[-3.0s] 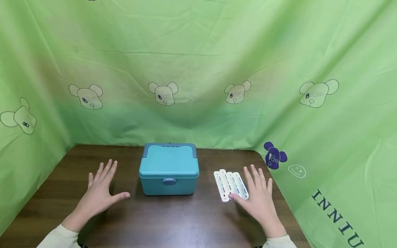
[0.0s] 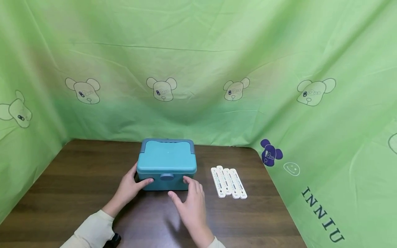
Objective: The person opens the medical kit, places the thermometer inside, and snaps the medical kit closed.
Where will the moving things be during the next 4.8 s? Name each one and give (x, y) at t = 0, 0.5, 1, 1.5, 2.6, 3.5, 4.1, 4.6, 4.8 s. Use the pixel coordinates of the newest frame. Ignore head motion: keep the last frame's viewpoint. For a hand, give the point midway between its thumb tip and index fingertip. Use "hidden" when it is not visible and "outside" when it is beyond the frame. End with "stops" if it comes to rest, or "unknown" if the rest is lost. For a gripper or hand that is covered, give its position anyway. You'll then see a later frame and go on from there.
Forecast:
right hand: (187, 184) (180, 182) (177, 179) (175, 176) (179, 177) (182, 184) (197, 182) (206, 170) (206, 170)

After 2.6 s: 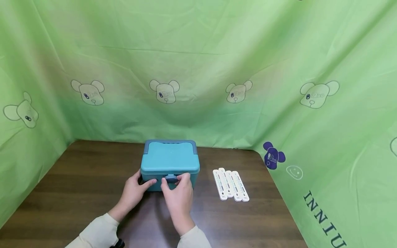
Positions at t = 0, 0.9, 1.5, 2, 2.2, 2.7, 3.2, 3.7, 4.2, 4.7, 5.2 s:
left hand: (163, 171) (163, 172) (157, 171) (156, 170) (156, 169) (155, 166) (154, 155) (154, 145) (157, 136) (159, 139) (160, 144)
right hand: (180, 178) (184, 186) (198, 184) (208, 172) (208, 171) (210, 169) (211, 159) (213, 149) (212, 139) (209, 141) (207, 145)

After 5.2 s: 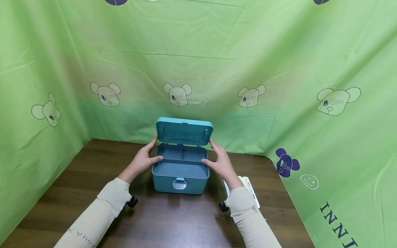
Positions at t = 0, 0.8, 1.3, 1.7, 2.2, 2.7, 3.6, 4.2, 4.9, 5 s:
left hand: (171, 145) (171, 145) (171, 151) (170, 153) (170, 153) (170, 153) (169, 167) stops
right hand: (217, 148) (216, 150) (217, 156) (216, 157) (216, 157) (219, 157) (252, 175) (262, 187) (264, 195) (264, 196)

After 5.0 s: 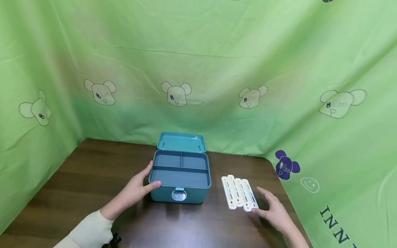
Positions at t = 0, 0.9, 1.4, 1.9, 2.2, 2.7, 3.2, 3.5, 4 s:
thermometer in white case: (251, 195) (250, 196) (252, 195) (259, 190) (259, 182) (246, 176) (240, 176) (235, 175) (221, 175)
right hand: (264, 199) (261, 204) (265, 205) (275, 198) (276, 190) (264, 182) (259, 181) (255, 180) (241, 176)

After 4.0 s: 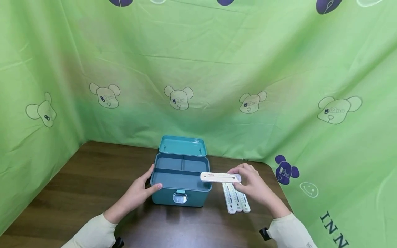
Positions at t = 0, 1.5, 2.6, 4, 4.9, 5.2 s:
thermometer in white case: (221, 178) (198, 181) (187, 181) (171, 181) stops
right hand: (241, 179) (219, 178) (210, 180) (194, 183) (196, 176) (206, 172)

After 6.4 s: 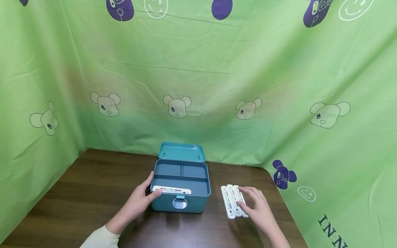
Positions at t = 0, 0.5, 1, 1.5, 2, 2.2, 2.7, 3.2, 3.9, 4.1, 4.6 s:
thermometer in white case: (239, 198) (239, 198) (239, 198) (239, 198) (241, 200) (241, 200) (241, 199) (248, 194) (242, 184) (238, 181) (228, 180)
right hand: (248, 195) (251, 203) (251, 208) (254, 212) (252, 210) (252, 210) (256, 212) (267, 205) (262, 193) (258, 189) (250, 185)

